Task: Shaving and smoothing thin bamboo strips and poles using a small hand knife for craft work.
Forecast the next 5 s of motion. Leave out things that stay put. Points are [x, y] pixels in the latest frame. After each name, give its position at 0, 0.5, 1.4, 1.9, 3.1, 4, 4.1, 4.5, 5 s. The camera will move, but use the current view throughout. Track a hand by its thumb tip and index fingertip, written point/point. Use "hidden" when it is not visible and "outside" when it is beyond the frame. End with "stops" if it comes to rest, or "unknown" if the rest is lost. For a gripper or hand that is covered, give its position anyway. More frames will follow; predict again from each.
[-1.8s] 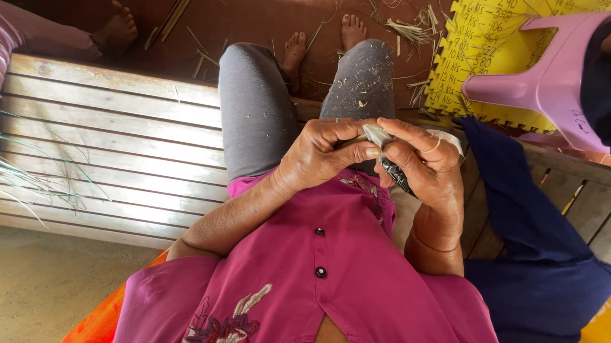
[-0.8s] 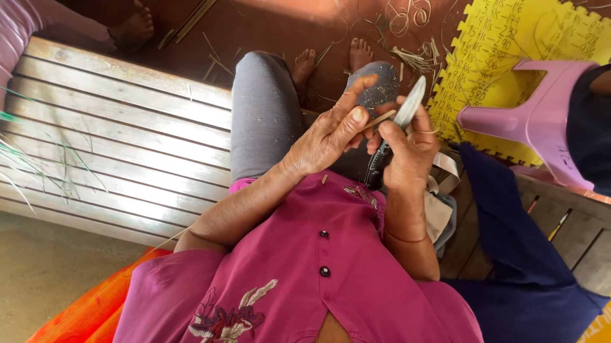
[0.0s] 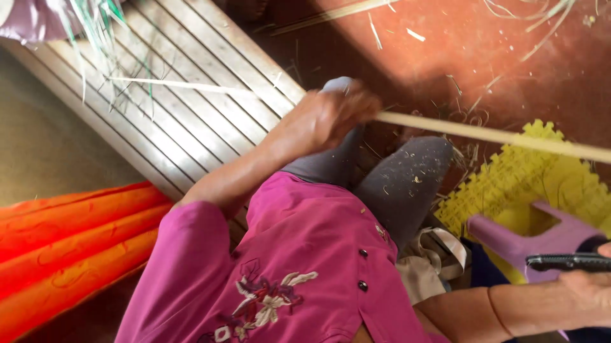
small black-handled knife: [507, 205] [533, 225] [430, 156] [476, 162] [440, 181] [412, 188] [413, 186] [438, 182] [419, 172]
long thin bamboo strip: [391, 117] [409, 125] [431, 135] [460, 142] [423, 159] [426, 163] [421, 163] [405, 166] [396, 158]
left hand: [362, 112]/[371, 115] outside [383, 133]/[390, 137] [343, 155]/[350, 155] [344, 176]/[350, 181] [360, 175]/[363, 183] [353, 177]/[356, 185] [324, 185]/[328, 190] [360, 170]/[365, 165]

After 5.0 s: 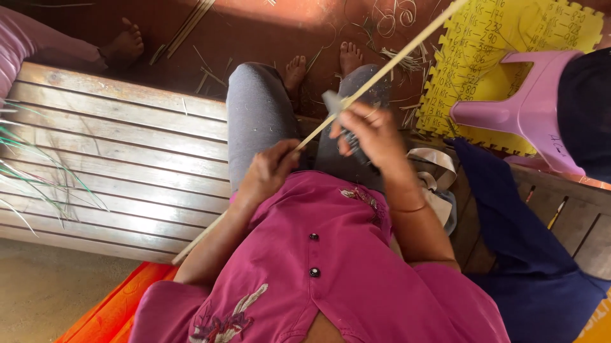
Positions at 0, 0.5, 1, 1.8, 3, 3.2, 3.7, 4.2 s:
small black-handled knife: [347, 131] [340, 148] [383, 124] [328, 149] [327, 150] [349, 141] [414, 111] [336, 159]
long thin bamboo strip: [323, 127] [321, 136] [312, 151] [287, 152] [280, 157] [281, 156] [256, 164] [301, 147]
left hand: [299, 155]/[302, 146] [290, 164]/[298, 169] [264, 196]/[273, 197] [303, 144]/[307, 148] [299, 145]/[303, 137] [294, 150]/[299, 141] [277, 158]/[283, 150] [293, 152]/[303, 140]
right hand: [341, 111]/[336, 122] [331, 136]/[326, 143] [374, 103]/[367, 105] [320, 135]/[310, 126] [317, 136]/[307, 122] [343, 122]/[335, 110] [414, 89]/[415, 94] [331, 151]/[317, 121]

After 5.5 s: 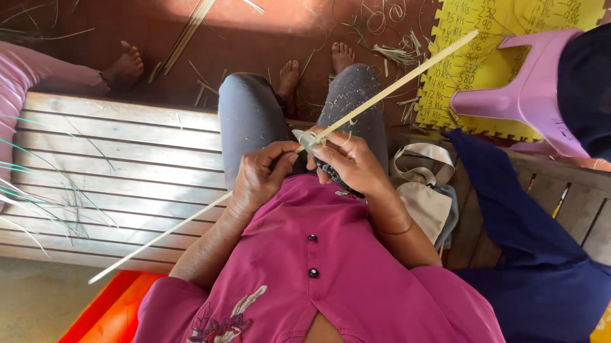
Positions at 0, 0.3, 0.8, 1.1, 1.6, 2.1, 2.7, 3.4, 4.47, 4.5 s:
small black-handled knife: [323, 162] [352, 148] [395, 122] [342, 149] [380, 132] [390, 137] [365, 137] [323, 160] [531, 198] [528, 207]
long thin bamboo strip: [286, 157] [267, 169] [247, 176] [257, 169] [253, 175] [247, 172] [242, 185] [253, 181] [250, 135] [253, 133]
left hand: [295, 152]/[300, 148] [287, 164]/[291, 162] [276, 168]/[278, 163] [273, 159]/[278, 150] [265, 168]/[271, 159] [260, 166]/[264, 163] [262, 178]/[262, 174] [262, 179]/[268, 169] [245, 149]/[252, 135] [248, 145]/[254, 131]
right hand: [318, 150]/[307, 132] [347, 133]/[337, 126] [397, 102]/[392, 88] [334, 134]/[325, 121] [379, 110]/[369, 104] [384, 112]/[376, 105] [361, 118]/[353, 97] [317, 155]/[300, 132] [517, 195]/[505, 192] [519, 205]/[506, 200]

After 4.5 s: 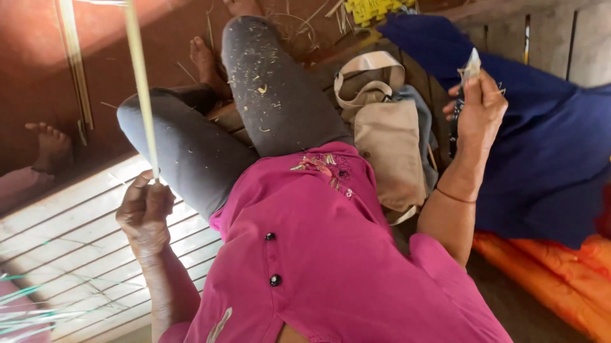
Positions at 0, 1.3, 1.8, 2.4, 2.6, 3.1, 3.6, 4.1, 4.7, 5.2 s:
small black-handled knife: [463, 93] [411, 183] [412, 187] [414, 192] stops
long thin bamboo strip: [155, 171] [150, 136] [165, 169] [186, 185] [226, 173] [321, 126] [272, 124] [193, 130] [210, 111] [293, 30]
navy blue garment: [535, 148] [535, 148] [535, 148] [531, 182] [542, 220] [566, 211] [503, 200] [482, 173] [486, 178] [475, 167]
left hand: [159, 185]/[154, 169] [158, 150]/[157, 133] [164, 175]/[165, 166] [193, 163]/[193, 149] [251, 151]/[256, 140] [323, 127]/[332, 120] [288, 112]/[288, 111] [133, 106]/[122, 99] [16, 137]/[79, 129] [297, 155]/[311, 134]
right hand: [472, 77]/[457, 77] [408, 185]/[416, 174] [378, 36]/[385, 15] [435, 78]/[447, 85] [451, 120]/[458, 124] [359, 119]/[361, 106] [342, 98]/[349, 78] [354, 107]/[357, 89] [357, 94]/[362, 74] [379, 71]/[391, 94]

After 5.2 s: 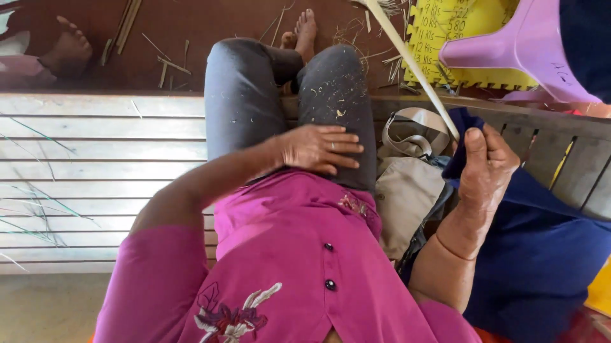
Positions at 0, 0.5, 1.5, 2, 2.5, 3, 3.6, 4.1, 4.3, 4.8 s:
long thin bamboo strip: [411, 62] [366, 58] [289, 81] [160, 43] [108, 98] [487, 202] [562, 269] [507, 236] [509, 231] [489, 199]
navy blue garment: [535, 243] [529, 250] [525, 246] [537, 251] [524, 250] [499, 262] [554, 301] [561, 278] [563, 281] [536, 270]
left hand: [341, 168]/[361, 156] [353, 142]/[369, 129] outside outside outside [462, 209]/[485, 203] [551, 291]/[548, 276] [472, 267]/[484, 246] [467, 255]/[488, 241] [519, 211]/[508, 216]
right hand: [471, 128]/[468, 152] [454, 133]/[452, 132] [425, 137]/[429, 125] outside outside [545, 254]/[580, 257] [559, 314]/[564, 298] [465, 244]/[470, 231] [429, 277]/[443, 264] [449, 250]/[449, 235]

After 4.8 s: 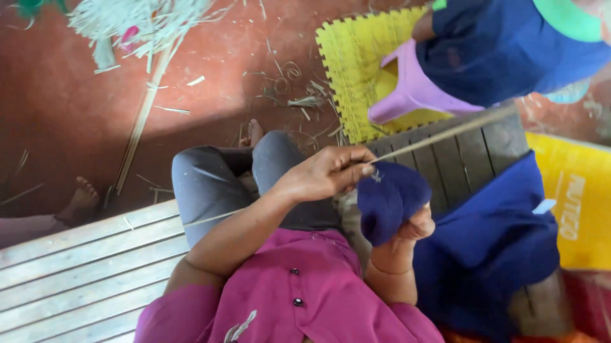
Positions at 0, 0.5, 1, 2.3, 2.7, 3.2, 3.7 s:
long thin bamboo strip: [353, 168] [388, 99] [379, 145] [318, 111] [337, 184] [370, 186] [392, 150]
navy blue garment: [473, 233] [502, 220] [474, 222] [390, 212] [449, 223] [462, 218] [465, 209]
left hand: [372, 167]/[374, 176] [383, 134]/[382, 122] [371, 158]/[389, 122] [342, 125]/[340, 128] [378, 199]/[383, 198] [404, 201]/[413, 180] [391, 155]/[394, 159]
right hand: [359, 222]/[359, 214] [391, 214]/[378, 216] [390, 172]/[388, 149] [368, 179]/[374, 176] [375, 196]/[354, 186] [358, 193]/[349, 184] [405, 141]/[414, 145]

